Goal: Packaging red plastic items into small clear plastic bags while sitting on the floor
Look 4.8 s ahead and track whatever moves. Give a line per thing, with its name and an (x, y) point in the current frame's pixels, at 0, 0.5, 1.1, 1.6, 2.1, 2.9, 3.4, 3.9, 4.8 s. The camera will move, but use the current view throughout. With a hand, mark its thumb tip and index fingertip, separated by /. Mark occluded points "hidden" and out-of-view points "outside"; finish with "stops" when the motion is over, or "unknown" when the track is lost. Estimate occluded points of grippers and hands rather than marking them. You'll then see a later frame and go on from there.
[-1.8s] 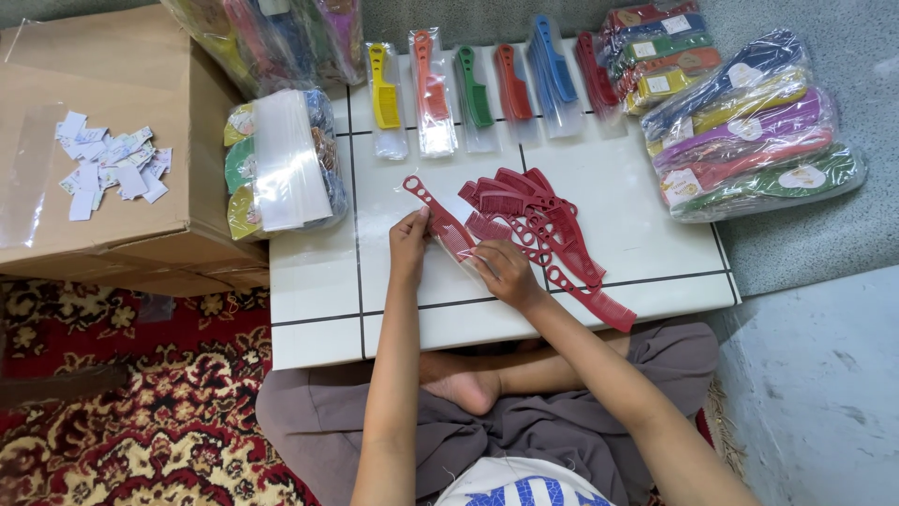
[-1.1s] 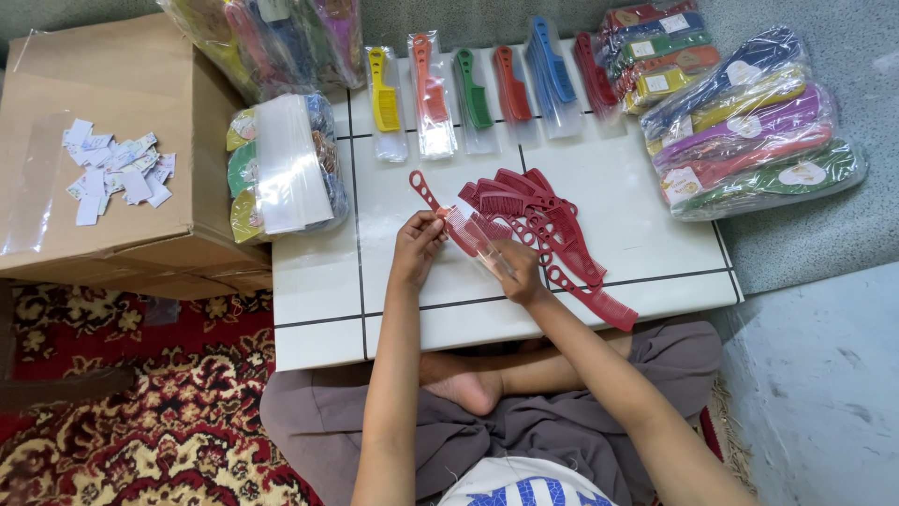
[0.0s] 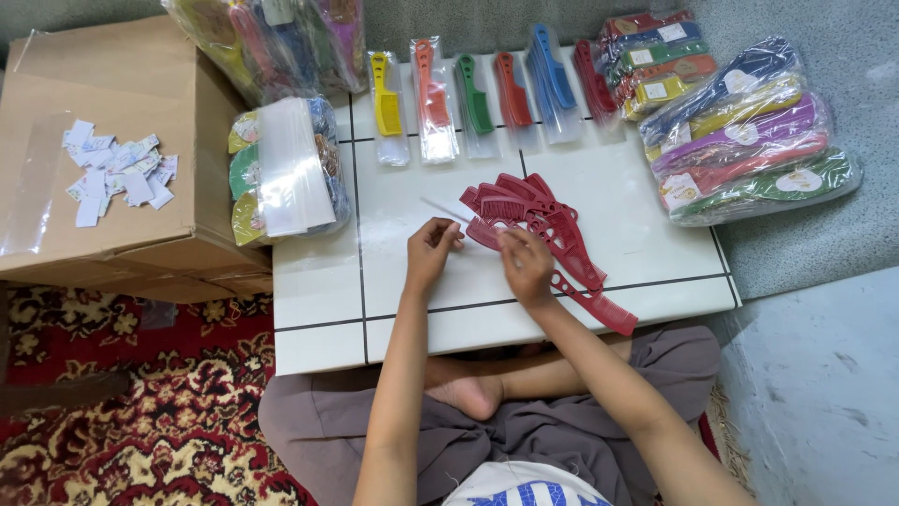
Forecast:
red comb in clear plastic sleeve: (471, 224) (620, 101) (595, 80) stops
red plastic comb: (593, 304) (593, 304) (593, 304) (593, 304) (593, 304) (537, 295) (477, 252) stops
clear plastic sleeve: hidden hidden hidden hidden hidden hidden hidden (279, 164) (483, 236)
left hand: (458, 223)/(458, 227) (455, 224)/(460, 229) (453, 223)/(459, 229) (452, 223)/(459, 228) (451, 224)/(458, 230) (439, 228)/(440, 225) (366, 208)/(363, 199) (264, 189)/(253, 187) (463, 232)/(470, 229)
right hand: (501, 239)/(498, 234) (631, 123)/(628, 118) (605, 119)/(609, 102) (608, 131)/(605, 102) (542, 179)/(547, 163) (528, 304)/(505, 295) (477, 272)/(455, 258) (472, 273)/(452, 258) (506, 252)/(504, 239)

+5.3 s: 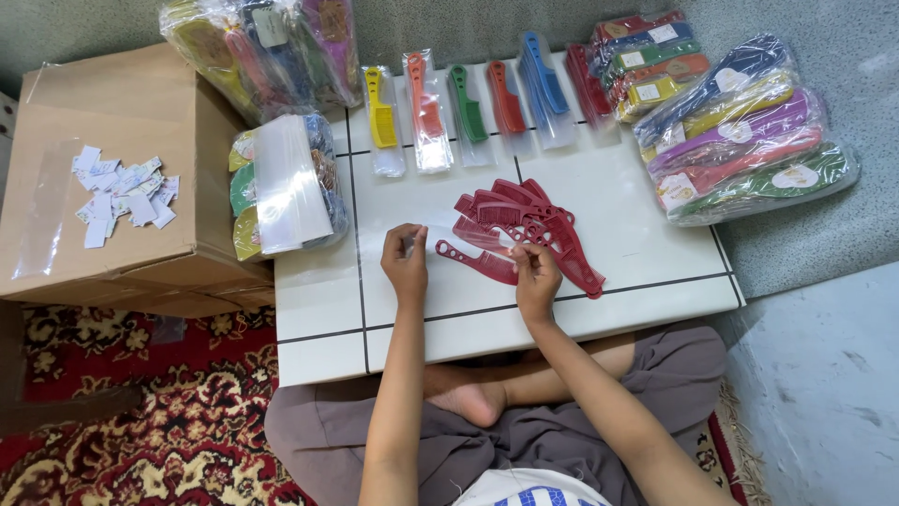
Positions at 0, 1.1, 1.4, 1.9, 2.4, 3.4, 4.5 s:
red plastic comb: (479, 261) (479, 261) (479, 259) (492, 269) (522, 275) (489, 276) (444, 260)
clear plastic sleeve: (468, 240) (469, 256) (430, 247) (402, 240) (391, 241) (407, 239) (411, 234)
left hand: (424, 227)/(418, 228) (463, 250)/(465, 248) (433, 233)/(432, 239) (415, 229)/(414, 236) (419, 229)/(419, 238) (429, 231)/(429, 239) (412, 222)/(416, 238)
right hand: (519, 247)/(517, 248) (489, 262)/(490, 271) (462, 279)/(465, 254) (481, 269)/(473, 267) (516, 278)/(513, 264) (478, 270)/(481, 265) (466, 293)/(460, 273)

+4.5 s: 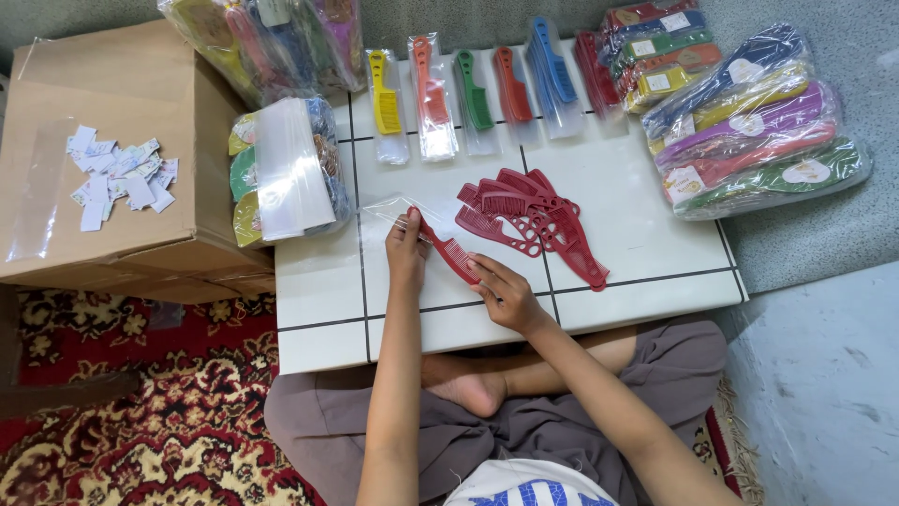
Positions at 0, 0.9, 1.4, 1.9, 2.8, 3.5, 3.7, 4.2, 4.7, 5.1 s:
red plastic comb: (447, 249) (467, 242) (470, 240) (467, 235) (449, 242) (453, 241) (443, 235) stops
clear plastic sleeve: (413, 222) (468, 214) (473, 217) (464, 211) (444, 233) (447, 235) (436, 229) (440, 231) (440, 240) (443, 239)
left hand: (415, 210)/(418, 227) (459, 232)/(453, 255) (467, 244)/(459, 264) (468, 244)/(461, 262) (455, 231)/(440, 243) (463, 236)/(460, 239) (450, 222)/(449, 229) (453, 228)/(447, 239) (445, 229)/(444, 226) (444, 227)/(440, 233)

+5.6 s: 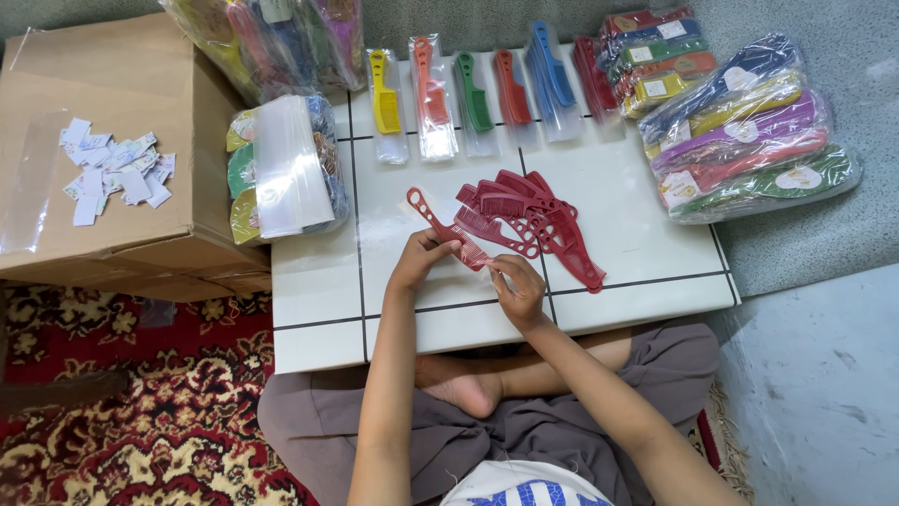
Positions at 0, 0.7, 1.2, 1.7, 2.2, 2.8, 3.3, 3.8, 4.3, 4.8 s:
red plastic comb: (445, 232) (438, 227) (436, 224) (433, 224) (438, 223) (620, 93) (597, 76) stops
clear plastic sleeve: (451, 238) (448, 234) (451, 231) (450, 228) (449, 224) (621, 101) (600, 85) stops
left hand: (467, 240)/(457, 244) (463, 230)/(455, 237) (454, 216)/(442, 227) (447, 220)/(443, 212) (457, 216)/(447, 229) (451, 221)/(453, 213) (449, 221)/(453, 218) (447, 219)/(453, 218) (449, 219)/(454, 221) (328, 165)/(327, 163)
right hand: (491, 263)/(485, 263) (489, 274)/(485, 260) (493, 264)/(493, 259) (491, 256)/(492, 244) (475, 263)/(480, 248) (623, 105)/(618, 94) (610, 112)/(608, 101) (612, 129)/(622, 96) (503, 214)/(505, 192) (496, 212)/(494, 191)

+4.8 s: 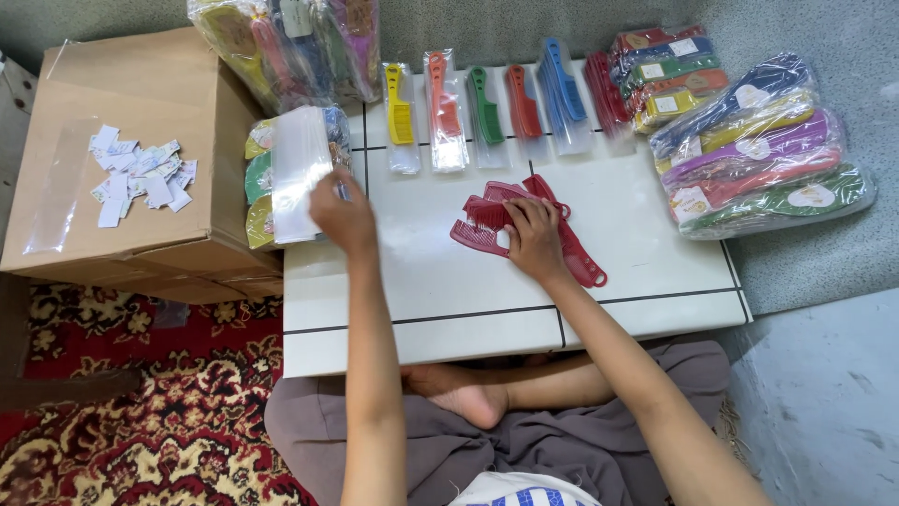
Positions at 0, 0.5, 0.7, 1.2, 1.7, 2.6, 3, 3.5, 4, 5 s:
red plastic comb: hidden hidden (516, 229) (513, 241) (524, 232) (532, 236) (546, 243) (521, 269) (540, 251) (537, 243)
clear plastic sleeve: hidden (294, 169) (288, 168) (483, 214) (485, 220) (483, 223) (498, 235) (483, 240) (463, 232) (422, 220)
left hand: (340, 174)/(339, 172) (284, 189)/(268, 186) (277, 188)/(269, 186) (455, 212)/(467, 211) (456, 218)/(454, 217) (418, 214)/(419, 203) (479, 257)/(477, 211) (488, 257)/(491, 238) (475, 241)/(475, 235) (435, 211)/(432, 221)
right hand: (504, 224)/(503, 203) (504, 224)/(503, 206) (511, 226)/(505, 222) (513, 226)/(510, 213) (526, 213)/(523, 211) (523, 218)/(527, 223) (539, 227)/(536, 232) (497, 255)/(499, 249) (529, 245)/(521, 224) (522, 235)/(537, 232)

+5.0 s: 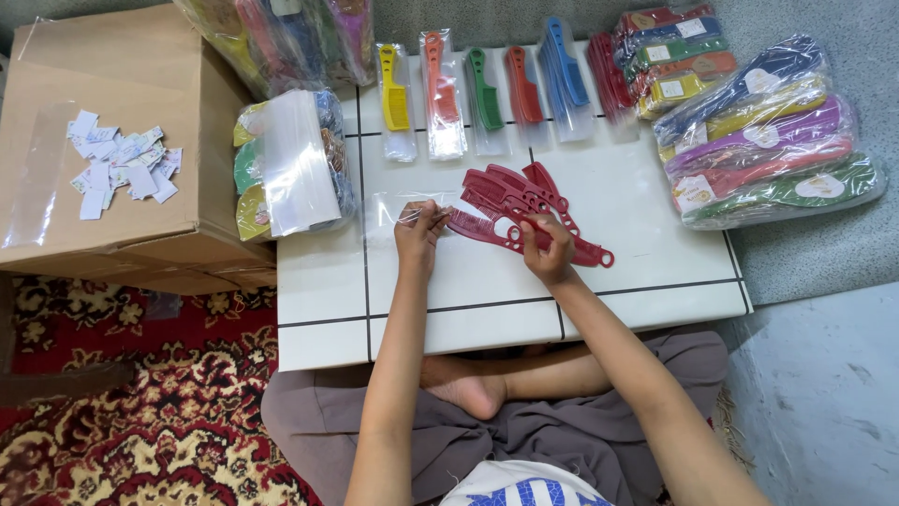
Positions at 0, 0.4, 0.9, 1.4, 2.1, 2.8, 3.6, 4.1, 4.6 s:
red plastic comb: (537, 233) (528, 238) (518, 223) (504, 222) (505, 224) (496, 227) (460, 225) (449, 219) (452, 208)
clear plastic sleeve: (419, 209) (414, 208) (416, 208) (415, 209) (418, 210) (426, 206) (421, 200) (415, 182) (437, 187)
left hand: (432, 200)/(430, 210) (421, 199)/(423, 203) (417, 199)/(421, 209) (429, 199)/(430, 210) (439, 200)/(438, 209) (472, 217)/(466, 218) (460, 205)/(458, 215) (450, 203)/(455, 209) (478, 223)/(474, 232)
right hand: (521, 225)/(538, 222) (510, 233)/(517, 233) (508, 219)/(506, 219) (522, 215)/(519, 218) (525, 216)/(521, 218) (517, 216)/(513, 219) (491, 239)/(479, 234) (485, 248)/(475, 235) (480, 245)/(470, 226)

